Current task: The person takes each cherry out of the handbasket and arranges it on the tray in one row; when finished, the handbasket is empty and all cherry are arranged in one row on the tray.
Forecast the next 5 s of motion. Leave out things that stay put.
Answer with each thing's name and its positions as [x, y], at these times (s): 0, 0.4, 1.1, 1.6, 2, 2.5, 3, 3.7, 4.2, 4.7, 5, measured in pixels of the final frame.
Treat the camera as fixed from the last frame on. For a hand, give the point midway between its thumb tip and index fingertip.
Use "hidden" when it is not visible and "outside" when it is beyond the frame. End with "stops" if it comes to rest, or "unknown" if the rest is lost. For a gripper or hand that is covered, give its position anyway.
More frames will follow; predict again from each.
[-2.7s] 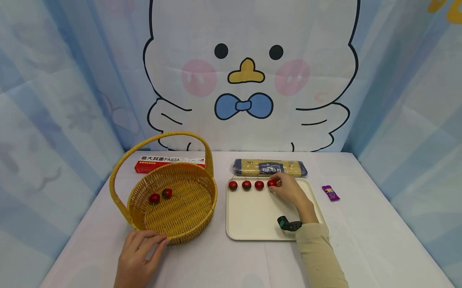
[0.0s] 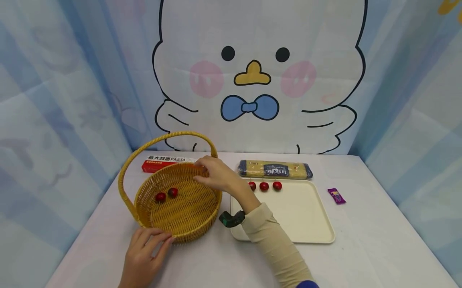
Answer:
red cherry: [173, 193] [173, 193] [173, 193] [172, 193] [173, 191] [173, 191] [177, 189] [186, 184] [208, 184] [229, 185] [245, 185]
right hand: [196, 173] [183, 175] [172, 181] [171, 187] [173, 196] [174, 195] [176, 192] [184, 185] [202, 188] [227, 187] [243, 187]

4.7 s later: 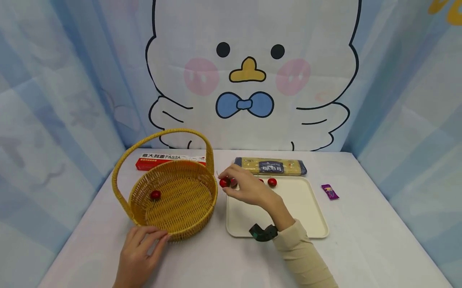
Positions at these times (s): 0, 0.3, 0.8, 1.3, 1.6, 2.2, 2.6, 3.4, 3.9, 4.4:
red cherry: [224, 182] [241, 183] [261, 176] [279, 176] [282, 181] [284, 182] [281, 182] [284, 182] stops
right hand: [223, 184] [239, 184] [259, 177] [277, 176] [281, 180] [283, 181] [284, 178] [281, 180] [284, 182] [272, 169]

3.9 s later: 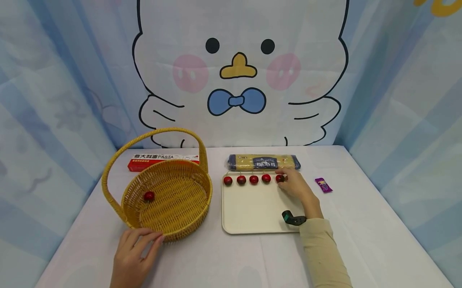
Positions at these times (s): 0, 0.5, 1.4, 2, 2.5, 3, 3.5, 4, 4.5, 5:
red cherry: [149, 196] [149, 196] [149, 196] [149, 196] [149, 196] [147, 194] [148, 193] [154, 188] [168, 183] [192, 178]
right hand: [278, 177] [266, 166] [206, 164] [173, 174] [159, 179] [148, 198] [151, 199] [153, 194] [165, 188] [191, 181]

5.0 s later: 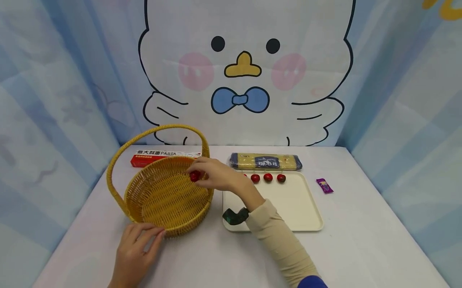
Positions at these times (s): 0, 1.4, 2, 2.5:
red cherry: [195, 175] [281, 170] [293, 176] [294, 179]
right hand: [194, 178] [279, 170] [292, 175] [292, 177]

